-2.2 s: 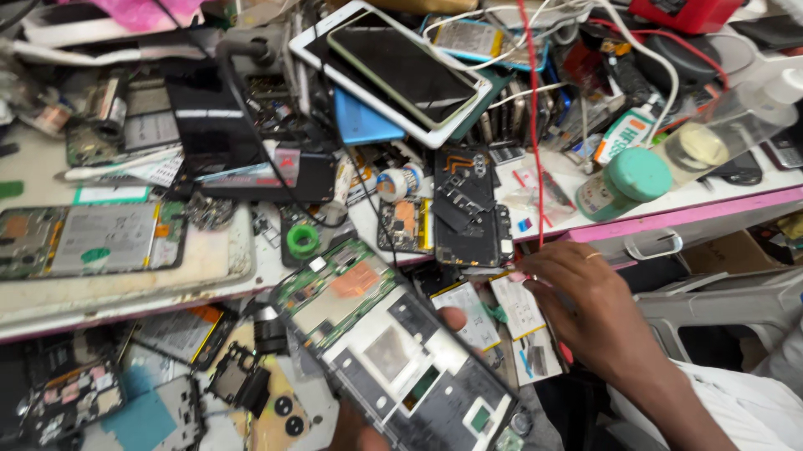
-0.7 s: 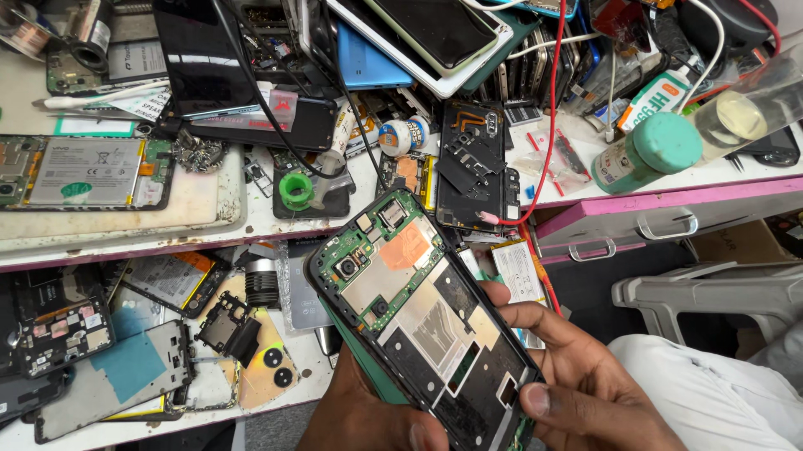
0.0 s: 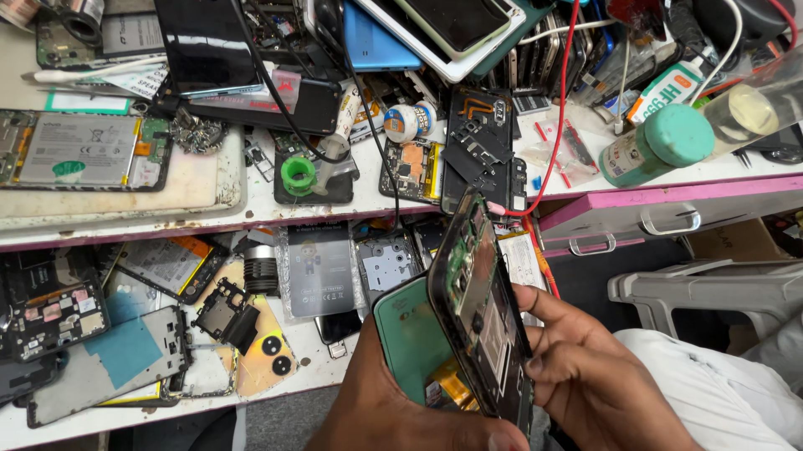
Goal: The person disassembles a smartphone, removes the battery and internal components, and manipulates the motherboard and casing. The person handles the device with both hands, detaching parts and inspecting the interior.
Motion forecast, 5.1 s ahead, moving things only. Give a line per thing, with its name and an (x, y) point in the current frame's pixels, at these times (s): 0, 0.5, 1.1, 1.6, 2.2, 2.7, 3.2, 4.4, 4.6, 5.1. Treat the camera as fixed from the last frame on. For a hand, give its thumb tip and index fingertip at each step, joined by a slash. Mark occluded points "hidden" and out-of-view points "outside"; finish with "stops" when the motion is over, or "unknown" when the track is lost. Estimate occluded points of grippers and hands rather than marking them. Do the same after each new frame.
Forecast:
black smartphone chassis with green motherboard: (483, 319) (433, 305) (478, 318) (470, 264) (457, 270) (456, 270) (456, 271) (456, 267) (455, 266) (472, 269)
replacement screen with mint-green backing and printed front film: (417, 348) (390, 329) (365, 378) (379, 365) (378, 368) (366, 388) (361, 366) (340, 270) stops
left hand: (532, 444)/(484, 266) (449, 363)/(433, 246) (324, 366)/(376, 328) (300, 337)/(393, 310) (321, 329)/(416, 310) (318, 336)/(411, 331) (329, 322)/(346, 323) (317, 248)/(299, 244) (321, 246)/(299, 248) (320, 248)/(299, 236)
right hand: (542, 373)/(502, 300) (534, 377)/(491, 292) (516, 400)/(517, 303) (471, 320)/(518, 270) (459, 329)/(499, 258) (457, 326)/(494, 250) (466, 322)/(492, 254) (457, 320)/(494, 246) (455, 319)/(498, 245) (474, 321)/(524, 260)

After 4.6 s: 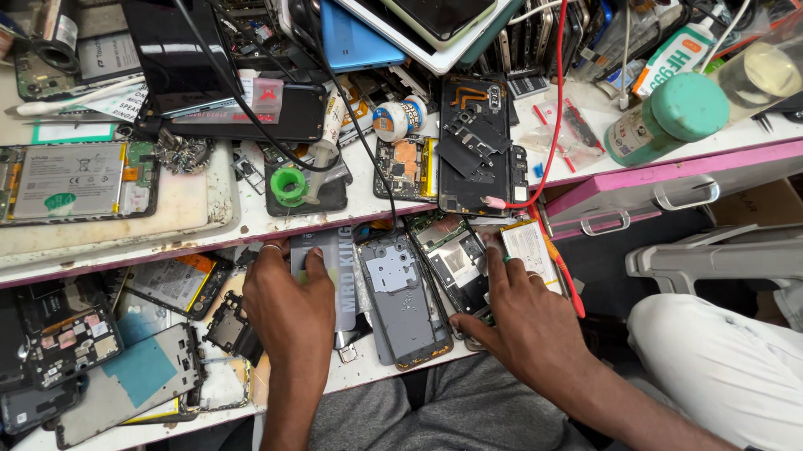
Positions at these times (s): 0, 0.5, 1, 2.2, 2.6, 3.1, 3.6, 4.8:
black smartphone chassis with green motherboard: (454, 264) (472, 266) (463, 314) (448, 407) (448, 413) (447, 410) (448, 407) (473, 397)
left hand: (314, 256)/(291, 260) (313, 258)/(291, 248) (340, 300)/(343, 282) (468, 376)/(457, 331) (480, 379)/(467, 352) (469, 379)/(453, 354) (473, 384)/(455, 362) (479, 386)/(422, 318)
right hand: (457, 319)/(497, 240) (476, 321)/(525, 252) (500, 385)/(532, 268) (526, 430)/(512, 375) (550, 433)/(515, 384) (504, 439)/(516, 385) (502, 423)/(515, 376) (520, 410)/(539, 381)

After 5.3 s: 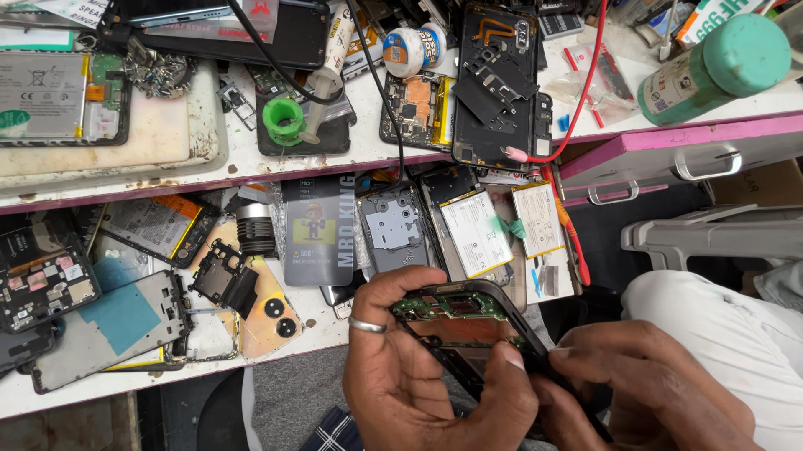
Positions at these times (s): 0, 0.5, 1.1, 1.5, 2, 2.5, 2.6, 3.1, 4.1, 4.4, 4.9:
black smartphone chassis with green motherboard: (492, 357) (496, 357) (492, 361) (494, 356) (482, 354) (463, 344) (460, 344) (453, 368) (413, 363) (422, 365) (421, 377)
left hand: (506, 353)/(440, 282) (512, 351)/(446, 275) (510, 355)/(441, 285) (517, 339)/(449, 273) (497, 343)/(431, 280) (447, 302)/(376, 262) (443, 300)/(374, 261) (427, 344)/(419, 268) (291, 296)/(388, 244) (319, 285)/(413, 256) (331, 281)/(444, 260)
right hand: (538, 374)/(569, 344) (542, 384)/(577, 354) (541, 387)/(567, 355) (550, 377)/(573, 341) (530, 376)/(550, 341) (553, 314)/(507, 295) (541, 321)/(499, 298) (480, 355)/(473, 376) (612, 244)/(584, 253) (575, 289)/(574, 264) (559, 290)/(571, 268)

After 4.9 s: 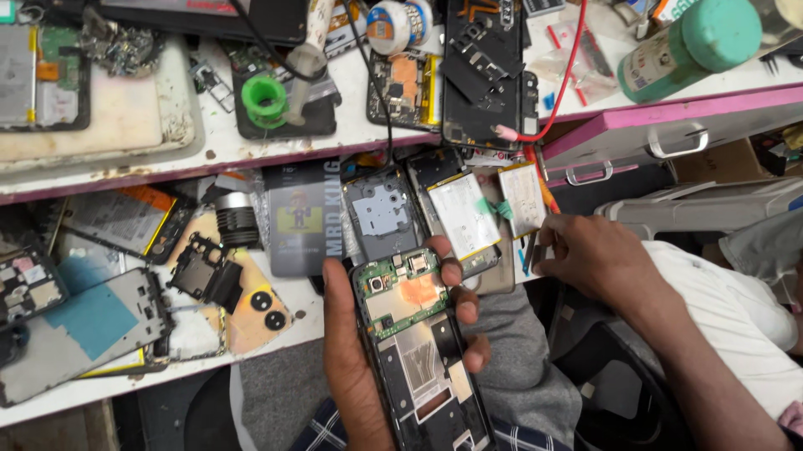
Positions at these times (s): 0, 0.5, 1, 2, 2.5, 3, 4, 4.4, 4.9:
black smartphone chassis with green motherboard: (420, 361) (402, 355) (409, 362) (440, 353) (464, 353) (481, 352) (498, 347) (508, 343) (511, 304)
small metal scraper blade: hidden hidden hidden (524, 262) (540, 277) (518, 295) (547, 304) (509, 295) (509, 304)
left hand: (321, 269)/(438, 242) (285, 248)/(413, 223) (249, 327)/(382, 241) (408, 269)/(420, 259) (460, 278)/(454, 292) (465, 275)/(463, 267) (379, 279)/(469, 278) (418, 286)/(495, 288) (444, 285)/(511, 282)
right hand: (543, 268)/(553, 247) (545, 311)/(564, 295) (480, 307)/(465, 344) (513, 274)/(492, 222) (550, 295)/(535, 266) (529, 304)/(510, 278) (551, 309)/(557, 289) (518, 309)/(517, 287) (517, 313)/(527, 312)

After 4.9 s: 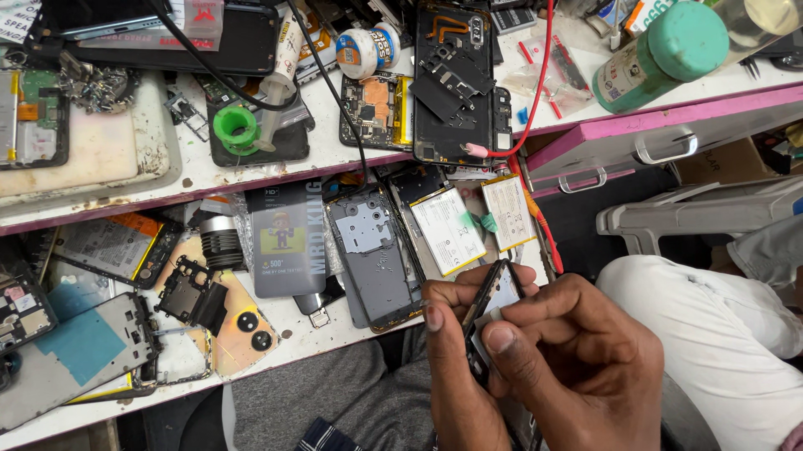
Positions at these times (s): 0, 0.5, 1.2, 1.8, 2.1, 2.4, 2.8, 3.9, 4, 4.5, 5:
black smartphone chassis with green motherboard: (492, 319) (501, 321) (501, 327) (500, 350) (485, 349) (500, 368) (506, 371) (510, 372) (510, 373) (509, 373) (517, 377)
small metal scraper blade: (491, 319) hidden hidden hidden hidden (478, 328) (503, 286) (488, 317) (488, 317) (488, 324) (495, 320)
left hand: (423, 302)/(493, 297) (427, 308)/(497, 302) (433, 304)/(506, 309) (409, 277)/(502, 279) (391, 267)/(497, 266) (402, 270)/(486, 273) (421, 275)/(498, 261) (434, 294)/(498, 268) (434, 294)/(499, 266) (434, 294)/(506, 269) (437, 292)/(524, 270)
right hand: (500, 328)/(510, 327) (504, 342)/(522, 343) (502, 352)/(511, 335) (482, 368)/(486, 345) (474, 365)/(472, 350) (501, 331)/(489, 306) (518, 310)/(507, 265) (506, 323)/(512, 284) (507, 322)/(512, 282) (509, 331)/(514, 295) (515, 332)/(516, 295)

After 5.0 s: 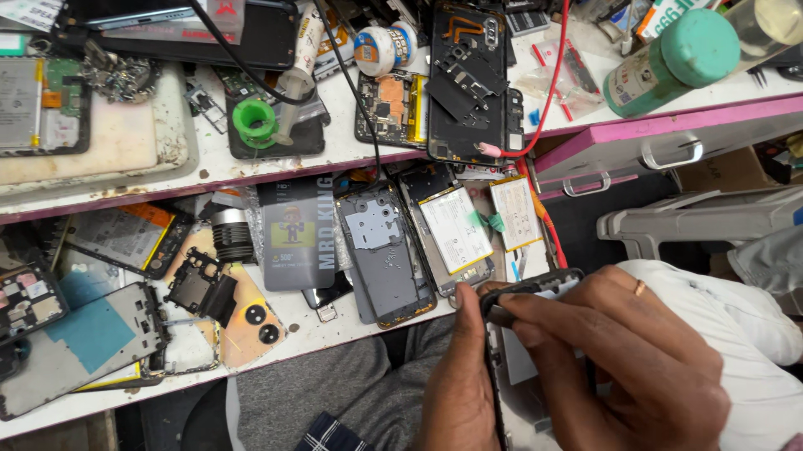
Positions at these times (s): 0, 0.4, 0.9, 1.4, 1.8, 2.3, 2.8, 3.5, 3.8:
black smartphone chassis with green motherboard: (519, 373) (510, 370) (479, 335) (449, 320) (431, 300) (398, 277) (402, 279) (410, 297) (388, 302)
small metal scraper blade: (501, 316) (491, 316) hidden hidden hidden hidden hidden hidden (479, 299)
left hand: (441, 288)/(526, 268) (434, 278)/(535, 263) (384, 272)/(479, 239) (327, 257)/(448, 223) (301, 234)/(436, 199) (267, 202)/(404, 172) (281, 184)/(400, 181) (313, 192)/(413, 208) (280, 188)/(395, 199)
right hand: (519, 327)/(522, 290) (519, 330)/(510, 298) (498, 361)/(474, 329) (469, 369)/(446, 344) (466, 373)/(443, 346) (467, 392)/(447, 363) (468, 392)/(440, 374) (509, 396)/(463, 386) (520, 307)/(501, 298)

